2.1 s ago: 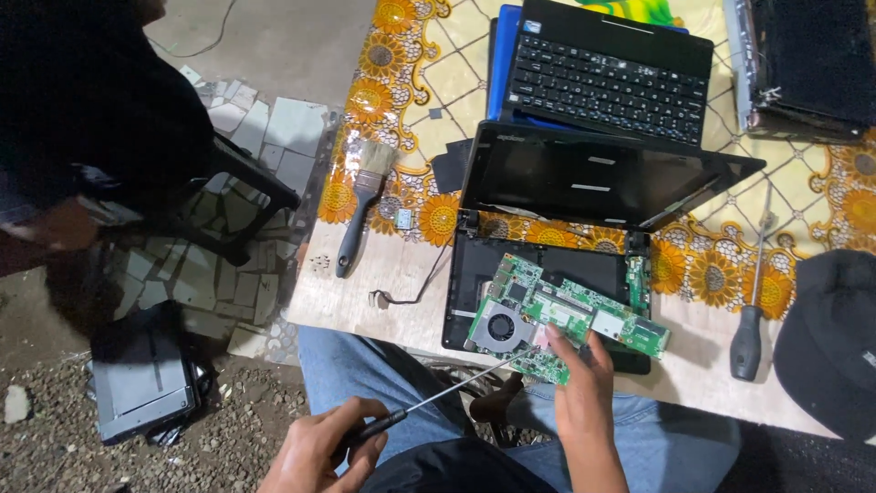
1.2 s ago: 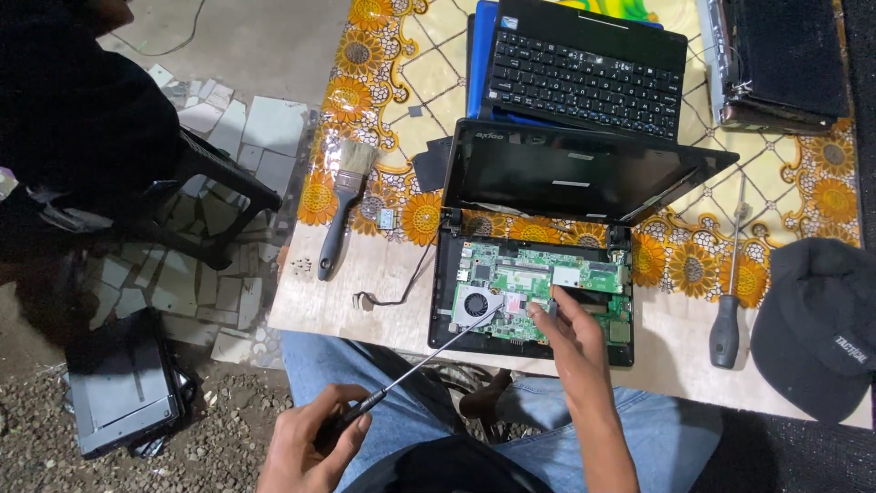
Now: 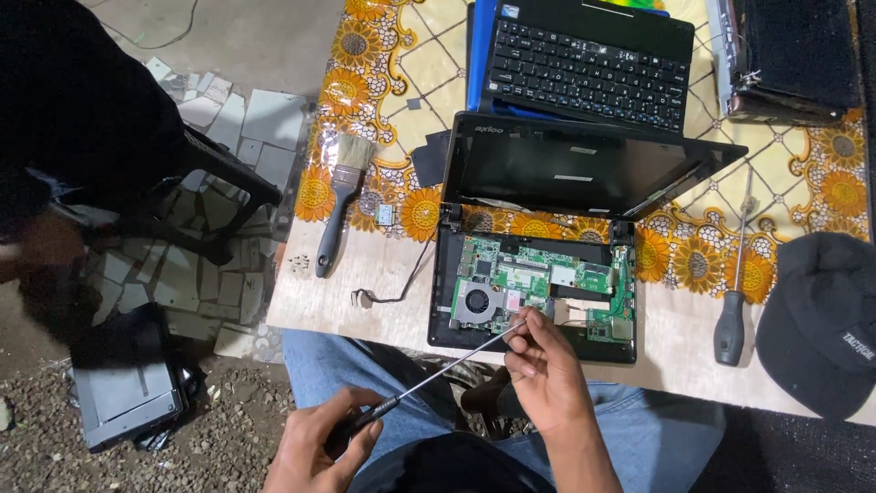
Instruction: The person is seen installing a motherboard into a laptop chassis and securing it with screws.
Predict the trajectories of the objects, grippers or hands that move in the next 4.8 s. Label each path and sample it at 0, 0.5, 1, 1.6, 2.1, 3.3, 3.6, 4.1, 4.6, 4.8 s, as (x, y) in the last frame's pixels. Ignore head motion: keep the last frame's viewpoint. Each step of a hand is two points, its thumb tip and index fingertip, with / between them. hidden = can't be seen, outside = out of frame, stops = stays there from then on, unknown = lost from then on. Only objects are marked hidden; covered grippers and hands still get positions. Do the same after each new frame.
blue-capped screwdriver: (394, 401) (416, 413) (436, 370) (413, 336) (419, 328) (433, 317) (429, 308) (536, 233) (559, 230) (544, 211)
left hand: (381, 424)/(382, 422) (397, 448)/(389, 412) (416, 393)/(428, 377) (395, 356)/(405, 344) (404, 343)/(413, 340) (424, 329)/(429, 327) (447, 316)/(425, 304) (530, 249)/(548, 227) (547, 254)/(554, 223) (538, 239)/(546, 203)
right hand: (530, 321)/(524, 316) (538, 315)/(531, 307) (537, 305)/(528, 298) (509, 309)/(521, 292) (497, 305)/(508, 297) (501, 304)/(511, 300) (500, 303)/(511, 298) (505, 302)/(508, 297) (538, 220)/(538, 197) (524, 212)/(534, 178)

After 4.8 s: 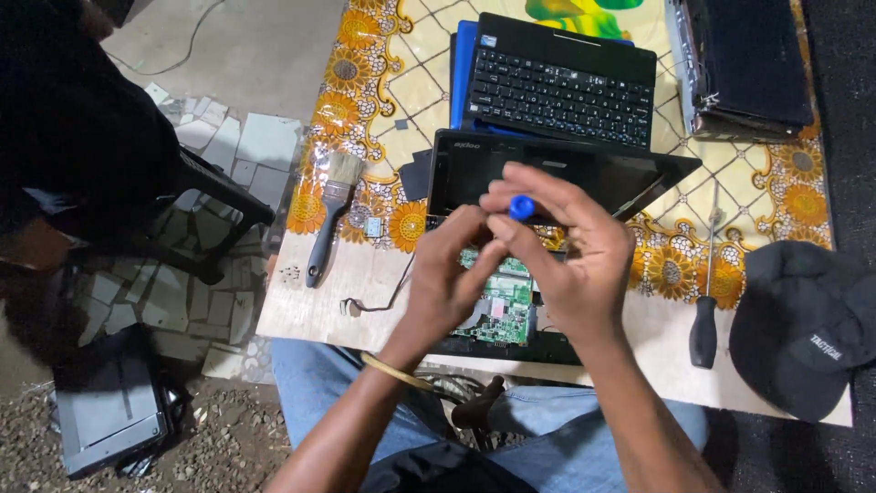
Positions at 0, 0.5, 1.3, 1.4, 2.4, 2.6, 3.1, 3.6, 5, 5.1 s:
blue-capped screwdriver: (516, 216) (499, 202) (499, 221) (507, 230) (529, 232) (525, 234) (297, 84) (311, 113) (365, 315) (367, 316)
left hand: (513, 243)/(519, 211) (492, 239)/(506, 229) (496, 249)/(509, 246) (499, 260)/(508, 242) (507, 255)/(527, 238) (516, 267)/(529, 236) (324, 101)/(341, 116) (346, 100)/(335, 102) (353, 313)/(354, 308) (357, 314)/(355, 309)
right hand: (497, 217)/(506, 187) (493, 219)/(492, 193) (495, 234)/(481, 202) (488, 239)/(497, 229) (512, 243)/(513, 226) (508, 244)/(517, 231) (633, 337)/(628, 305) (658, 419)/(649, 413) (511, 300)/(506, 287) (517, 301)/(512, 288)

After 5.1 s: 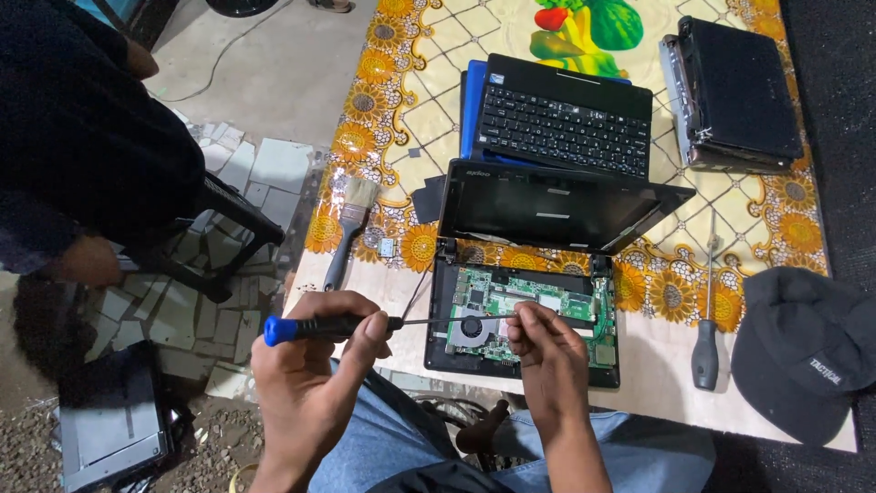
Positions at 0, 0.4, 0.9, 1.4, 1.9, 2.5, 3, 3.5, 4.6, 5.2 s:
blue-capped screwdriver: (390, 323) (400, 326) (414, 335) (429, 345) (435, 348) (426, 343) (436, 357) (432, 355) (452, 312) (459, 311)
left hand: (382, 320)/(378, 317) (391, 323)/(387, 318) (404, 343)/(401, 332) (422, 356)/(421, 345) (426, 362)/(423, 351) (413, 350)/(407, 343) (425, 367)/(422, 358) (419, 363)/(414, 356) (465, 309)/(454, 308) (470, 302)/(468, 302)
right hand: (523, 318)/(518, 305) (527, 319)/(519, 307) (540, 317)/(538, 302) (547, 316)/(546, 302) (553, 317)/(554, 304) (555, 321)/(561, 303) (557, 321)/(558, 303) (558, 324)/(549, 302) (519, 322)/(517, 318) (520, 315)/(518, 313)

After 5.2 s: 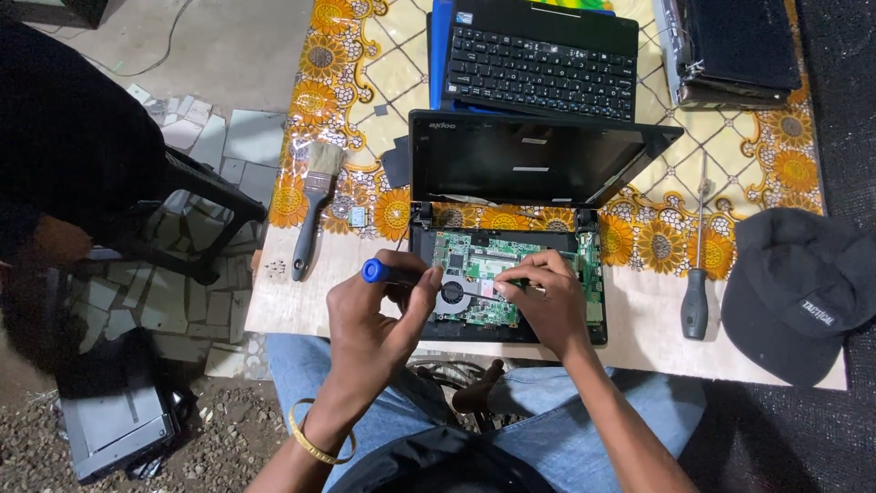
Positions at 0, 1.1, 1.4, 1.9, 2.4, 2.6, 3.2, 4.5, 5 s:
blue-capped screwdriver: (424, 281) (444, 274) (519, 287) (567, 274) (556, 261) (565, 257) (578, 262) (557, 267) (554, 276)
left hand: (435, 271)/(434, 270) (456, 272)/(453, 269) (505, 302)/(518, 290) (537, 308)/(547, 281) (557, 278)/(565, 249) (562, 280)/(580, 251) (583, 274)/(592, 243) (555, 278)/(568, 246) (545, 283)/(531, 283)
right hand: (501, 278)/(501, 276) (502, 278)/(500, 276) (523, 280)/(514, 270) (554, 279)/(554, 247) (552, 259)/(567, 241) (566, 268)/(576, 231) (576, 251)/(601, 239) (547, 260)/(564, 252) (532, 270)/(557, 272)

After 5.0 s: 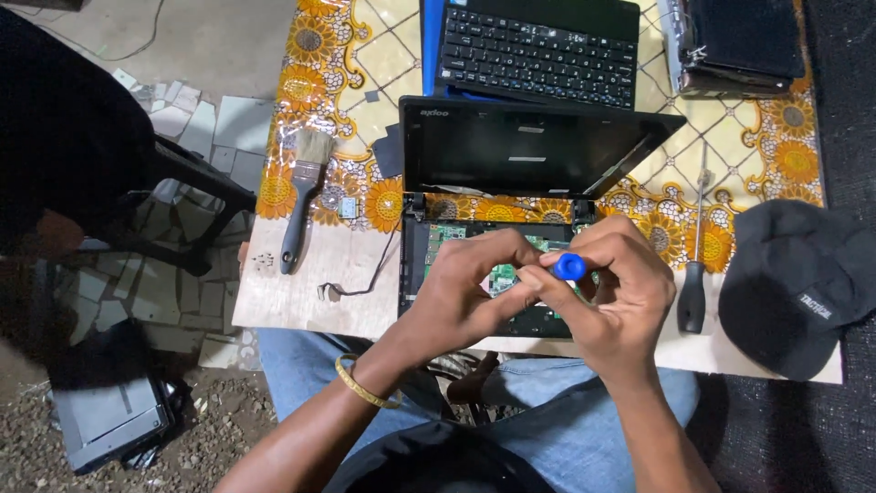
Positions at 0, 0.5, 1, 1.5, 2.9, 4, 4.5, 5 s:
green laptop motherboard with fan: (498, 278) (498, 278) (498, 278) (498, 278) (501, 283) (475, 300) (499, 329) (515, 347)
blue-capped screwdriver: (550, 273) (310, 244) (322, 263) (353, 252) stops
left hand: (540, 280)/(526, 278) (306, 247)/(306, 241) (317, 291)/(312, 274) (399, 318)/(397, 299) (443, 335)/(452, 278) (412, 330)/(407, 302) (424, 357)/(423, 325) (425, 377)/(422, 343)
right hand: (527, 264)/(553, 267) (592, 302)/(604, 262) (542, 309)/(541, 286) (562, 299)/(562, 290) (578, 248)/(579, 228) (630, 271)/(620, 241) (629, 304)/(626, 282) (598, 303)/(592, 298)

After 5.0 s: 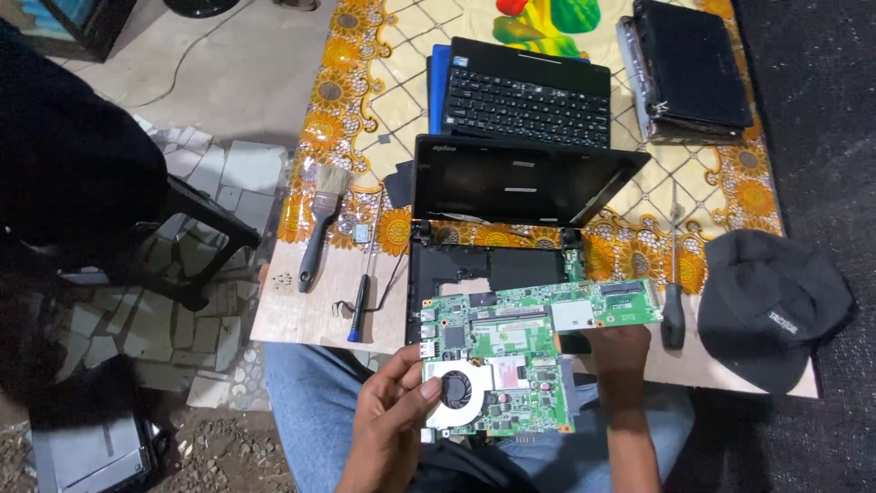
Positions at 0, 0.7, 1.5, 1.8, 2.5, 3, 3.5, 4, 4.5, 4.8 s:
green laptop motherboard with fan: (517, 355) (495, 353) (485, 359) (482, 356) (493, 325) (493, 300) (473, 280) (508, 344) (509, 348) (506, 337)
left hand: (436, 381)/(432, 353) (415, 390)/(409, 358) (412, 402)/(411, 366) (411, 396)/(407, 364) (427, 354)/(423, 331) (431, 325)/(427, 304) (427, 320)/(412, 299) (443, 362)/(455, 335) (441, 351)/(440, 356) (423, 340)/(430, 339)
right hand: (590, 330)/(585, 325) (593, 302)/(594, 309) (586, 286)/(592, 272) (588, 285)/(593, 273) (627, 256)/(625, 250) (617, 267)/(614, 254) (592, 275)/(585, 267) (576, 263)/(567, 259) stops

